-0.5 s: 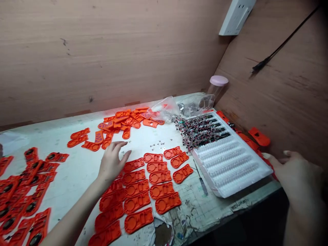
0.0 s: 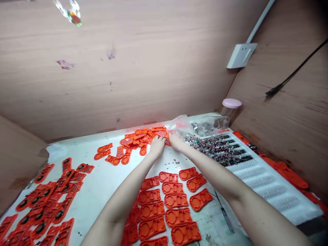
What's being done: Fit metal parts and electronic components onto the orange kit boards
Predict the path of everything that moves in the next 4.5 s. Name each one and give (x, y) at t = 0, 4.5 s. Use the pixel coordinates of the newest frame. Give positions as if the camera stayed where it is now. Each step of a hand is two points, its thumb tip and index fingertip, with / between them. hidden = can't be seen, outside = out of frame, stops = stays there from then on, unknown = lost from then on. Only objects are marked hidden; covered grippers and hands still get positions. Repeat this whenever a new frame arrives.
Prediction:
left hand: (167, 145)/(166, 141) outside/(223, 243)
right hand: (168, 138)/(168, 136) (264, 206)/(264, 201)

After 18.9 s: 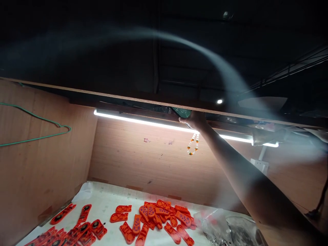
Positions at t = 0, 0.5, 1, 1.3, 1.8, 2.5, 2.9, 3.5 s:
clear plastic bag of metal parts: (211, 223) (211, 223) (211, 223) (211, 223) (211, 223) (211, 223) (211, 223) (225, 216)

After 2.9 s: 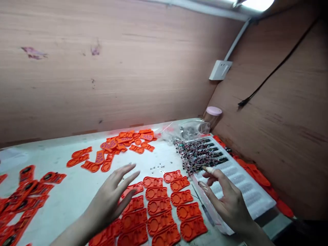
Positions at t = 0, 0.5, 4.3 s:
clear plastic bag of metal parts: (169, 131) (174, 128) (168, 138)
left hand: (132, 189)/(140, 173) (164, 125)/(164, 124) (111, 179)/(118, 176)
right hand: (207, 185)/(205, 170) (233, 185)/(237, 179) (174, 201)/(173, 189)

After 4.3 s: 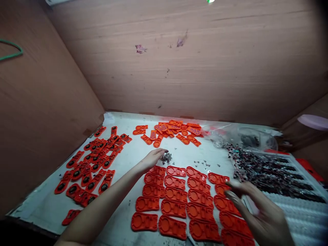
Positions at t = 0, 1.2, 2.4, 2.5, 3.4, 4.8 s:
left hand: (165, 151)/(169, 152) (164, 199)/(161, 174) (164, 197)/(160, 173) (164, 196)/(160, 173) (164, 198)/(161, 174) (163, 194)/(161, 173)
right hand: (230, 197)/(229, 186) (160, 164)/(161, 167) (161, 166)/(161, 168) (161, 166)/(160, 168) (159, 167)/(159, 172) (165, 162)/(163, 162)

